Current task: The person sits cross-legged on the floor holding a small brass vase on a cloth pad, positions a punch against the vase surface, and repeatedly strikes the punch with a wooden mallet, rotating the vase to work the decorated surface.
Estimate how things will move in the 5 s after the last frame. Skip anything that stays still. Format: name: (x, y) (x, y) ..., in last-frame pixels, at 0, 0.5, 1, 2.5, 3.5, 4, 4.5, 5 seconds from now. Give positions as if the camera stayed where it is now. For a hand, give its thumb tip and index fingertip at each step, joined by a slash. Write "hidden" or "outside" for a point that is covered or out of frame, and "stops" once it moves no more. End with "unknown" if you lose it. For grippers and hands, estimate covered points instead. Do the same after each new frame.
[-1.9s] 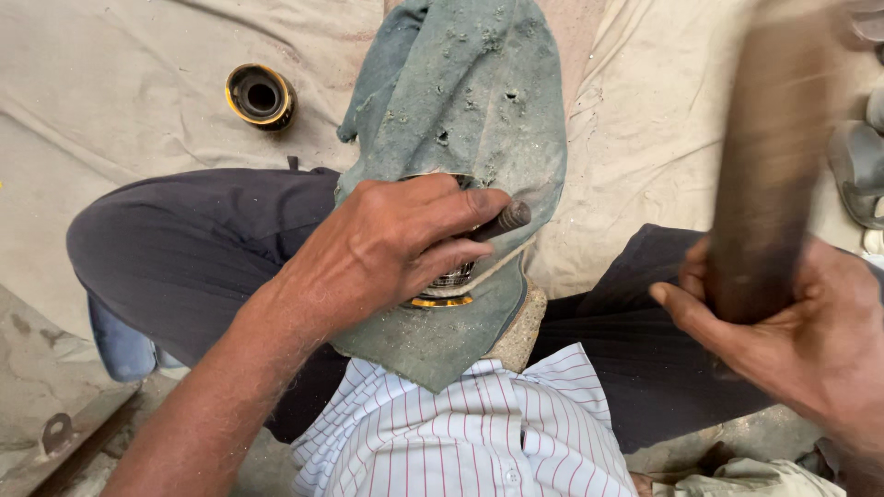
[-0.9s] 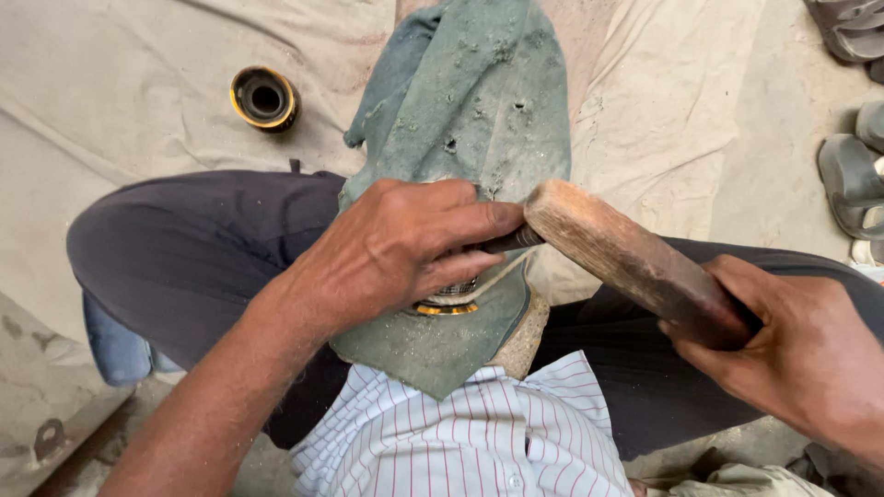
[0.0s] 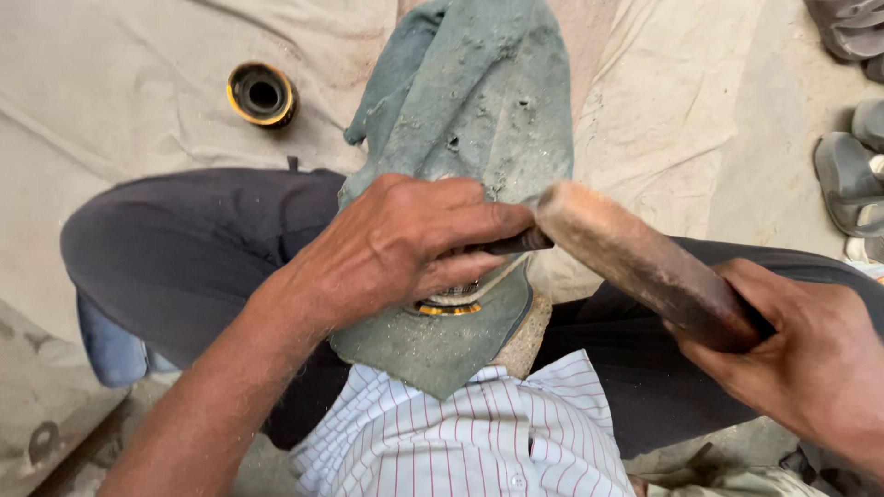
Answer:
wooden mallet: (652, 268) (643, 264) (799, 230) (629, 200) (801, 149) (781, 169) (661, 189) (680, 206)
dark steel punch: (511, 243) (504, 244) (465, 195) (487, 210) (483, 208) (504, 209) (503, 207) (498, 221)
left hand: (501, 269)/(529, 222) (495, 262)/(517, 224) (477, 237)/(464, 186) (484, 240)/(495, 188) (487, 245)/(491, 195) (498, 246)/(515, 185) (497, 254)/(513, 198) (495, 254)/(506, 199)
right hand: (677, 326)/(706, 312) (714, 369)/(740, 340) (684, 289)/(714, 235) (704, 259)/(695, 225) (702, 244)/(727, 183) (675, 258)/(697, 232) (688, 266)/(698, 229) (697, 275)/(715, 239)

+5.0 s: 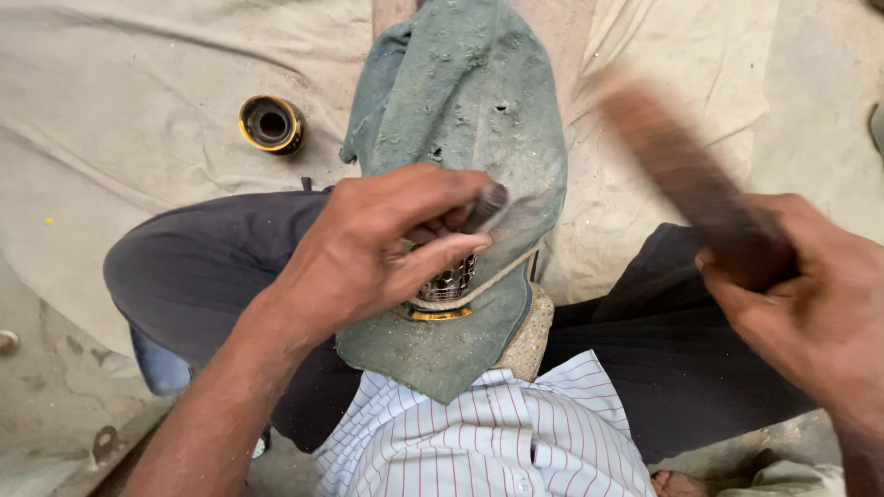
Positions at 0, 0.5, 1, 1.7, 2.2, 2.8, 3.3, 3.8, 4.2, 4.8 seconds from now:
wooden mallet: (693, 182) (835, 119) (754, 205) (883, 194) (808, 182) (724, 276) (812, 165) (859, 202) (744, 227) (624, 204)
dark steel punch: (481, 214) (449, 227) (464, 258) (474, 266) (486, 265) (532, 296) (510, 248) (527, 272) (506, 266) (445, 283)
left hand: (480, 248)/(486, 191) (457, 268)/(456, 210) (472, 287)/(477, 236) (479, 296)/(486, 235) (486, 299)/(498, 245) (512, 311)/(528, 279) (511, 287)/(517, 228) (516, 295)/(535, 252) (509, 291)/(518, 251) (474, 285)/(447, 258)
right hand: (719, 256)/(736, 216) (714, 250)/(732, 239) (789, 280)/(783, 229) (742, 280)/(760, 259) (762, 275)/(800, 239) (739, 296)/(756, 274) (747, 273)/(769, 248) (737, 269)/(752, 253) (672, 290)/(692, 271) (734, 250)/(714, 176)

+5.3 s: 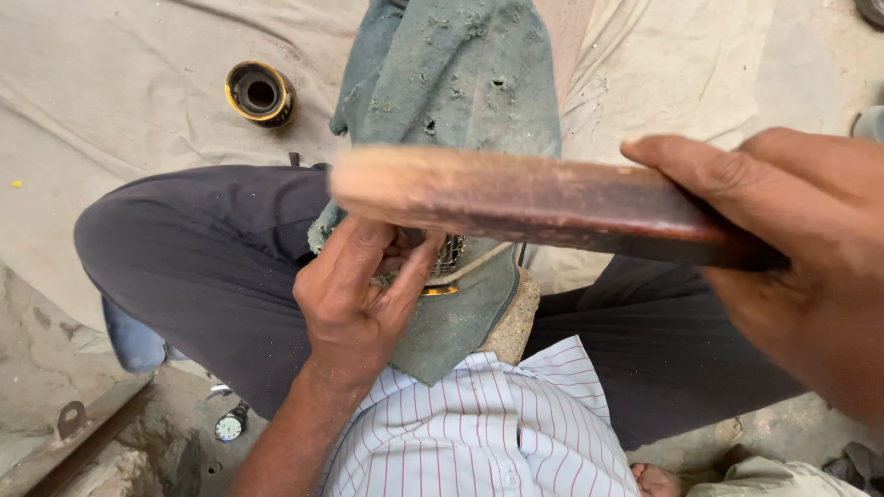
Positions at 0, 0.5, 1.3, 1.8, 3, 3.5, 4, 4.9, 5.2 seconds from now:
wooden mallet: (559, 204) (579, 157) (585, 218) (618, 192) (526, 162) (501, 165) (468, 131) (763, 284) (883, 364)
dark steel punch: (411, 231) (414, 225) (427, 229) (433, 225) (360, 232) (381, 231) (357, 228) (470, 251) (479, 257)
small engraved brass vase: (435, 246) (435, 246) (435, 246) (435, 246) (435, 246) (435, 246) (416, 238) stops
left hand: (434, 240)/(408, 198) (438, 245)/(417, 210) (437, 248)/(424, 199) (437, 250)/(424, 206) (400, 238)/(370, 223) (413, 240)/(382, 221) (376, 251)/(356, 210) (456, 281)/(489, 231) (459, 286)/(500, 236)
right hand: (690, 233)/(645, 135) (670, 247)/(664, 146) (686, 272)/(653, 171) (683, 269)/(679, 172) (651, 199)/(621, 89) (644, 208)/(610, 119) (503, 264)/(501, 207) (641, 369)/(673, 324) (670, 379)/(719, 345)

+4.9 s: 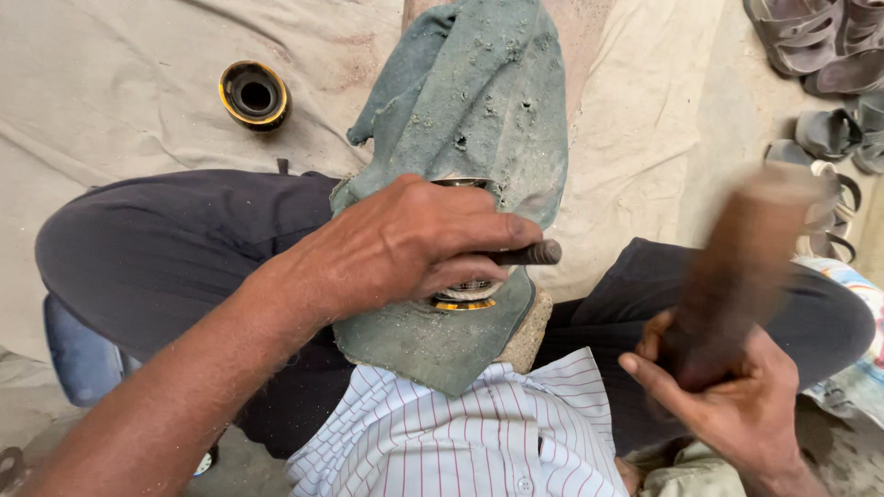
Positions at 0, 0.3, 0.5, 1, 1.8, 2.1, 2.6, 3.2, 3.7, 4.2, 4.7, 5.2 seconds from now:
wooden mallet: (735, 283) (829, 341) (720, 331) (841, 347) (871, 285) (794, 266) (859, 264) (678, 268) (669, 266) (865, 181) (707, 188) outside
dark steel punch: (518, 255) (528, 261) (537, 282) (522, 242) (525, 250) (524, 247) (524, 242) (513, 242) (500, 239) (502, 209) (501, 218) (482, 190)
left hand: (504, 283)/(535, 238) (508, 288)/(549, 242) (497, 299)/(545, 267) (516, 278)/(546, 232) (511, 276)/(541, 231) (511, 273)/(541, 224) (507, 270)/(535, 221) (498, 269)/(532, 217) (494, 260)/(522, 216) (496, 247)/(514, 187) (492, 255)/(509, 199) (489, 239)/(491, 183)
right hand: (638, 358)/(663, 318) (667, 364)/(705, 333) (671, 373)/(719, 339) (689, 348)/(728, 327) (706, 325)/(730, 307) (698, 339)/(720, 318) (699, 330)/(734, 299) (706, 335)/(735, 314) (710, 346)/(759, 330) (717, 293)/(730, 241) (775, 263)/(770, 199) (779, 261)/(789, 187)

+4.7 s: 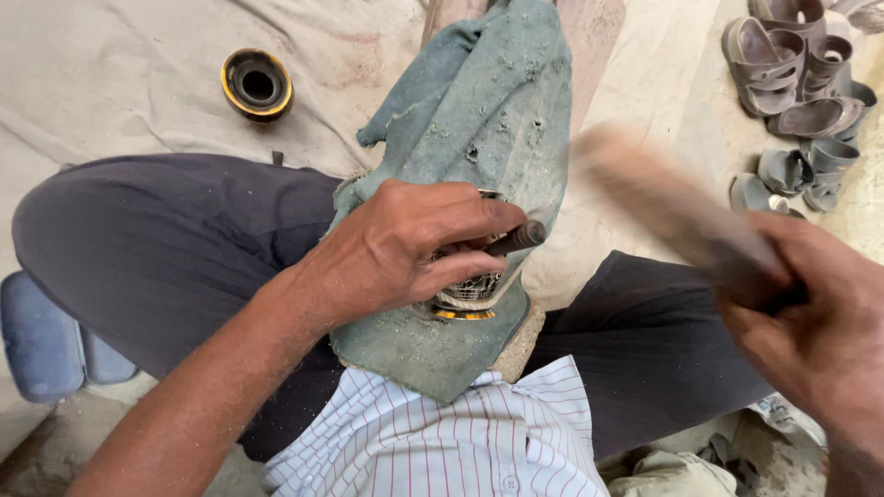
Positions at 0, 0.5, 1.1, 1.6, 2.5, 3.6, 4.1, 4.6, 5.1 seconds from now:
wooden mallet: (684, 221) (837, 187) (681, 195) (729, 184) (722, 204) (738, 166) (657, 228) (774, 225) (676, 289)
dark steel punch: (510, 242) (493, 214) (502, 228) (500, 227) (501, 235) (494, 231) (504, 243) (518, 263) (512, 269)
left hand: (499, 274)/(518, 224) (496, 259)/(502, 209) (499, 265)/(511, 216) (497, 264)/(510, 212) (495, 265)/(513, 212) (493, 267)/(505, 217) (492, 274)/(511, 223) (502, 292)/(531, 242) (500, 299)/(525, 255)
right hand: (736, 292)/(736, 236) (741, 291)/(753, 229) (729, 264)/(738, 201) (726, 267)/(743, 213) (711, 281)/(726, 242) (724, 267)/(738, 257) (722, 280)/(730, 235) (699, 311)/(721, 285) (668, 349)/(693, 302)

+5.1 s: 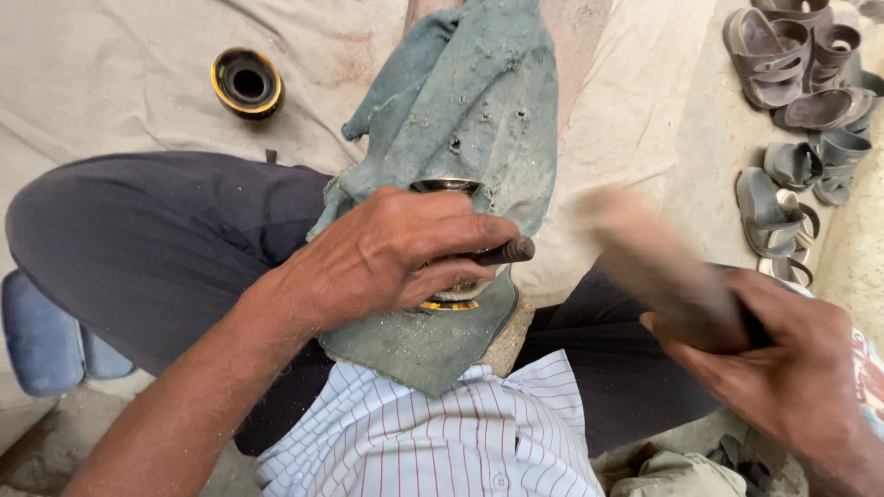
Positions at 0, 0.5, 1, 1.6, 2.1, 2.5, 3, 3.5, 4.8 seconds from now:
wooden mallet: (670, 276) (776, 215) (601, 230) (595, 262) (608, 259) (593, 279) (655, 289) (765, 323) (714, 211)
dark steel punch: (497, 254) (481, 243) (477, 246) (484, 255) (495, 257) (497, 267) (502, 271) (508, 278) (493, 248)
left hand: (486, 285)/(510, 240) (485, 274)/(488, 221) (473, 274)/(483, 226) (480, 278)/(493, 230) (481, 287)/(505, 239) (485, 288)/(508, 241) (485, 297)/(514, 254) (489, 300)/(521, 260) (481, 278)/(498, 228)
right hand: (662, 337)/(688, 289) (680, 305)/(704, 262) (670, 288)/(679, 243) (665, 312)/(665, 264) (636, 315)/(654, 270) (635, 314)/(650, 297) (650, 327)/(665, 292) (661, 323)/(677, 307) (670, 287)/(682, 262)

